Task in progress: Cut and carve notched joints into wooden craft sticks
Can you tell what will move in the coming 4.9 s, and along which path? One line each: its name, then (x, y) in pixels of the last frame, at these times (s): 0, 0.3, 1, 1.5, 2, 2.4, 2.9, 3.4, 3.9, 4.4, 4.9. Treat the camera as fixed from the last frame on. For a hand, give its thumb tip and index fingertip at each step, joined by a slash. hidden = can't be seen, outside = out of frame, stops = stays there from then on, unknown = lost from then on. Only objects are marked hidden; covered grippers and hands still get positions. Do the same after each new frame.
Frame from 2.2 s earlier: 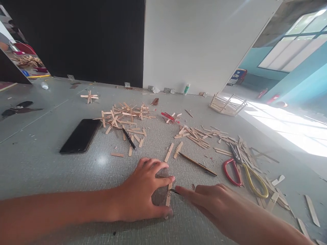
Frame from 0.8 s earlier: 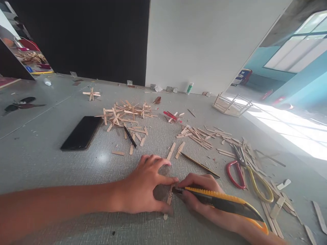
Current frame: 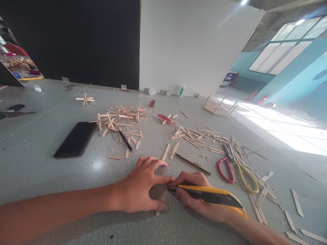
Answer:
yellow and black utility knife: (209, 195) (209, 196) (198, 182) (204, 185) (205, 187) (205, 189) (207, 198) (207, 196) (206, 191) (205, 190) (206, 193)
notched wooden craft stick: (164, 197) (164, 197) (163, 188) (163, 191) stops
left hand: (166, 214)/(176, 186) (165, 215)/(177, 187) (165, 202)/(173, 182) (164, 203)/(173, 179) (164, 202)/(173, 179) (166, 204)/(173, 182) (168, 206)/(171, 185) (166, 203)/(171, 185) (166, 206)/(173, 183) stops
right hand: (177, 189)/(175, 191) (177, 192)/(175, 192) (171, 187)/(173, 190) (169, 184)/(174, 189) (170, 184)/(173, 189) (169, 181)/(173, 188) stops

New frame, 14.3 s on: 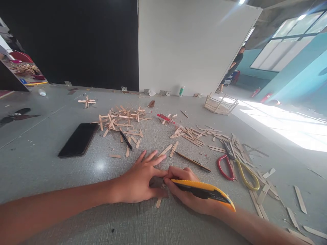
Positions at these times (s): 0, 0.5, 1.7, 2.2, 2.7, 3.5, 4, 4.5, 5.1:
yellow and black utility knife: (203, 190) (203, 187) (203, 184) (203, 184) (204, 188) (201, 211) (200, 165) (203, 159) (207, 149)
notched wooden craft stick: (163, 187) (163, 187) (163, 190) (163, 188) (163, 189) (162, 184) (160, 188) (174, 171) (163, 160)
thin dark metal file: (192, 161) (192, 161) (192, 161) (192, 161) (192, 161) (192, 161) (192, 161) (192, 161) (185, 160)
left hand: (166, 197)/(173, 183) (167, 197)/(172, 182) (165, 205)/(176, 174) (168, 202)/(176, 176) (168, 203)/(173, 182) (157, 200)/(160, 175) (149, 188)/(147, 191) (170, 178)/(168, 182) (163, 167)/(155, 179)
right hand: (166, 180)/(171, 188) (167, 179)/(176, 187) (167, 178)/(172, 185) (166, 178)/(170, 186) (166, 179)/(172, 186) (170, 183)/(166, 181) (200, 150)/(193, 142) unknown

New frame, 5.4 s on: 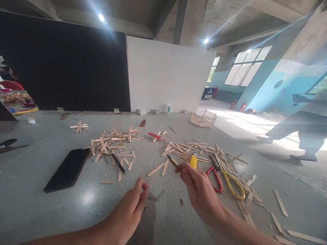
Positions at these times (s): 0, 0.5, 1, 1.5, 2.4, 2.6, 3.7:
thin dark metal file: (175, 165) (169, 193) (163, 195) (162, 194) (161, 189) (165, 191) (158, 191)
left hand: (150, 187)/(146, 197) (150, 188)/(146, 206) (149, 191)/(147, 208) (149, 191)/(145, 209) (151, 188)/(145, 206) stops
right hand: (183, 169)/(178, 174) (175, 202)/(169, 197) (177, 213)/(168, 192) (175, 210)/(164, 192) (173, 200)/(159, 192) (172, 198)/(160, 191) (172, 204)/(159, 190)

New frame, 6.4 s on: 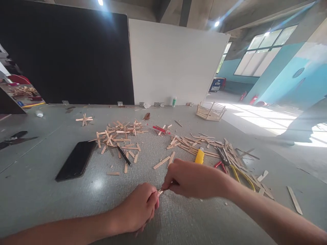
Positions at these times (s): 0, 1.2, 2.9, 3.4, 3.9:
notched wooden craft stick: (159, 194) (157, 184) (158, 187) (160, 186) (157, 188)
left hand: (160, 195)/(156, 207) (156, 187)/(149, 204) (163, 187)/(151, 198) (158, 189)/(149, 201) (158, 191)/(148, 200)
right hand: (174, 183)/(166, 192) (186, 201)/(167, 188) (175, 191)/(175, 199) (183, 209)/(173, 206) (170, 179)/(170, 189)

